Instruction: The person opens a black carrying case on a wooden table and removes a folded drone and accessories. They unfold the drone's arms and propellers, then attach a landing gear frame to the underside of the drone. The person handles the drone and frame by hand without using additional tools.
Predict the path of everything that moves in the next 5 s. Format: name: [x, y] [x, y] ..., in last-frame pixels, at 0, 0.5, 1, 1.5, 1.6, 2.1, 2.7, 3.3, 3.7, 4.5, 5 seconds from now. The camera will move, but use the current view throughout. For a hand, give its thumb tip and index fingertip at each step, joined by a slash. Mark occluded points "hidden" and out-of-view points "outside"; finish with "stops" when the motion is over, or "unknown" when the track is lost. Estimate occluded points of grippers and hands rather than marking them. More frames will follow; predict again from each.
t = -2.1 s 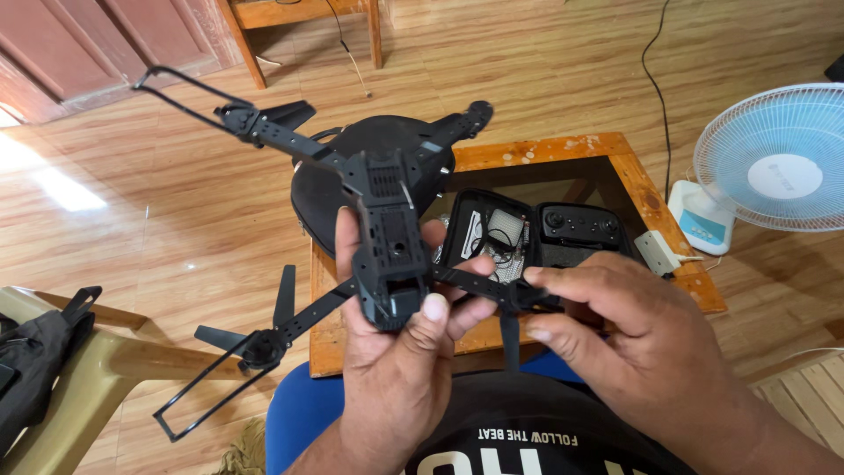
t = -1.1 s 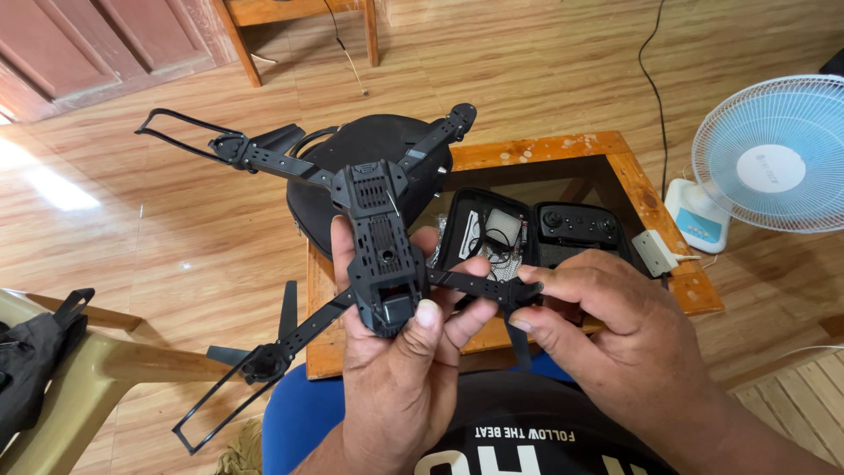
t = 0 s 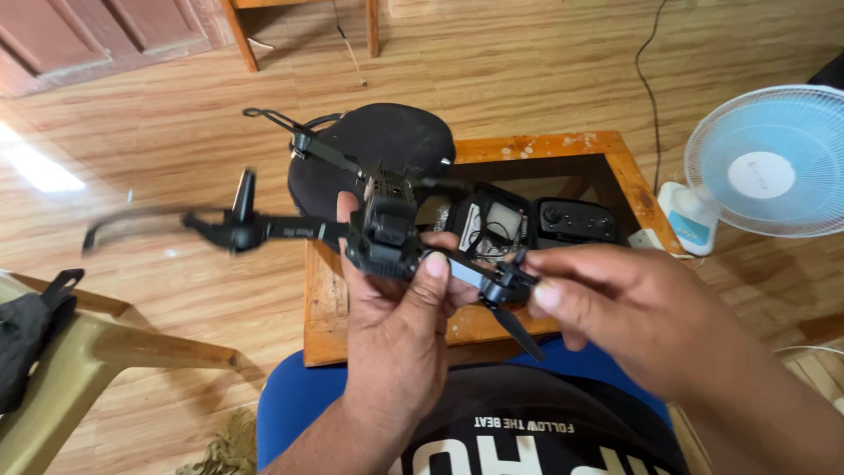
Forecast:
black folding drone: [386, 224] [385, 225] [395, 220] [369, 232] [368, 232] [364, 252] [371, 257] [363, 249] [364, 251] [375, 246] [378, 246]
black plastic landing frame: [530, 280] [543, 287] [534, 278] [537, 292] [541, 299] [579, 325] [559, 325] [554, 321] [549, 318] [553, 325] [557, 319]
left hand: [434, 261]/[349, 195] [435, 254]/[366, 206] [440, 246]/[371, 204] [439, 280]/[325, 206] [443, 285]/[322, 210] [459, 304]/[302, 226] [486, 319]/[429, 252] [499, 316]/[472, 281] [494, 310]/[472, 277] [488, 311]/[478, 283] [502, 320]/[482, 281]
right hand: [537, 288]/[521, 267] [536, 272]/[519, 263] [536, 256]/[516, 267] [546, 320]/[534, 275] [560, 337]/[549, 281] [562, 366]/[558, 294] [556, 369]/[557, 301] [541, 359]/[539, 302] [536, 345]/[535, 289] [550, 368]/[548, 295] [548, 358]/[550, 297]

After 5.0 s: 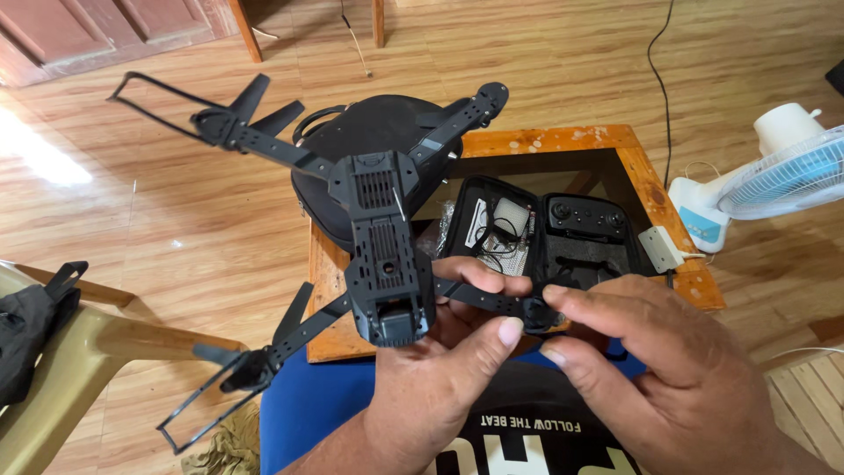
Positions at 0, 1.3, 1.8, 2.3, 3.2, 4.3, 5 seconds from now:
black folding drone: [384, 248] [381, 259] [374, 270] [378, 263] [406, 244] [447, 255] [450, 248]
black plastic landing frame: [567, 327] [566, 333] [555, 344] [548, 341] [724, 297] hidden [727, 335]
left hand: [510, 327]/[490, 286] [508, 330]/[488, 296] [513, 348]/[476, 290] [499, 342]/[444, 250] [490, 303]/[494, 280] [473, 303]/[496, 242] [464, 342]/[490, 323]
right hand: [556, 366]/[560, 304] [556, 368]/[558, 308] [579, 367]/[566, 333] [558, 376]/[546, 318] [755, 339]/[741, 254] [558, 446]/[534, 405] [693, 378]/[728, 286]

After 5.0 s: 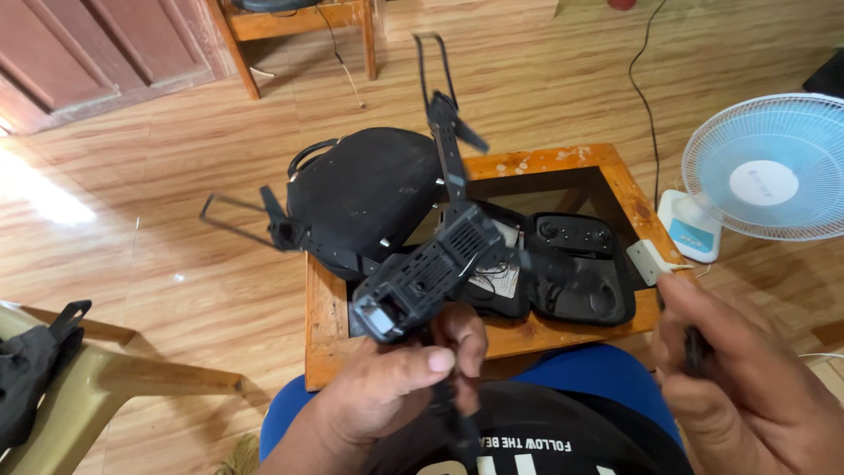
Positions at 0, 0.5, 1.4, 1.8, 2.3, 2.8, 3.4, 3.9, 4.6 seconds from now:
black folding drone: [429, 270] [442, 266] [406, 265] [399, 287] [382, 320] [396, 352] [396, 357] [389, 340] [406, 363]
black plastic landing frame: [691, 343] [661, 304] [589, 294] [583, 271] [616, 324] [627, 336] [633, 348] [620, 346] [605, 332]
left hand: [443, 360]/[470, 342] [384, 293]/[447, 230] [301, 338]/[454, 240] [419, 337]/[452, 225] [420, 385]/[425, 229] [450, 408]/[429, 249] [441, 410]/[430, 252] [431, 394]/[441, 253] [437, 386]/[432, 255]
right hand: [663, 386]/[689, 296] [660, 347]/[648, 268] [573, 336]/[586, 258] [581, 310]/[582, 233] [613, 363]/[630, 295] [607, 370]/[605, 295] [619, 381]/[617, 304] [609, 380]/[603, 307] [611, 371]/[609, 315]

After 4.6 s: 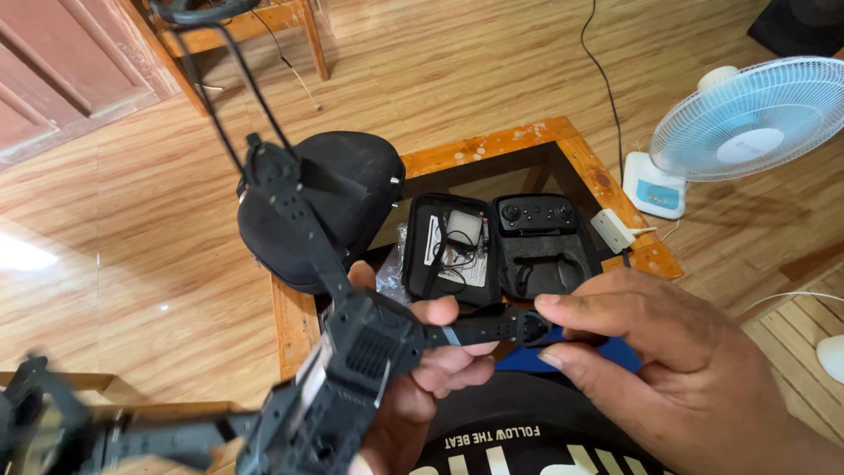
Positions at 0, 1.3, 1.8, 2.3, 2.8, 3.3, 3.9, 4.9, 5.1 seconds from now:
black folding drone: [343, 393] [285, 289] [283, 302] [289, 301] [305, 302] [313, 317] [323, 319] [327, 323] [329, 309]
black plastic landing frame: [547, 330] hidden hidden hidden [428, 198] [408, 193] [404, 172] [390, 159] [379, 177]
black plastic landing frame: [547, 269] [547, 269] [508, 291] [505, 311] [518, 347] [513, 341] [513, 342] [536, 307] [456, 386]
left hand: [369, 419]/[369, 270] [317, 306]/[305, 237] [349, 341]/[266, 241] [235, 373]/[282, 229] [249, 369]/[295, 242] [337, 385]/[295, 243] [382, 391]/[276, 267] [411, 387]/[261, 281] [396, 359]/[271, 265]
right hand: [558, 368]/[548, 313] [531, 259]/[525, 246] [525, 280]/[519, 273] [569, 306]/[542, 273] [539, 345]/[529, 312] [542, 342]/[525, 299] [554, 350]/[516, 295] [601, 328]/[589, 286] [609, 292]/[577, 267]

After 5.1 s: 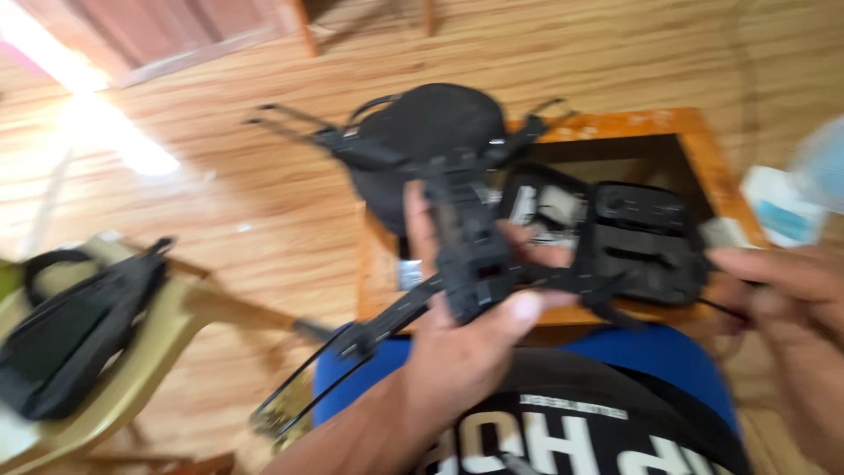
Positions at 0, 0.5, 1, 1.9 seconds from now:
black plastic landing frame: [547, 113] [557, 99] [565, 103] [581, 99]
black plastic landing frame: [719, 293] [670, 291] [673, 306] [673, 309]
left hand: [530, 296]/[410, 189] [515, 300]/[404, 187] [524, 310]/[419, 190] [530, 317]/[417, 183]
right hand: [756, 288]/[722, 255] [689, 337]/[681, 272] [678, 346]/[664, 282] [676, 347]/[658, 281]

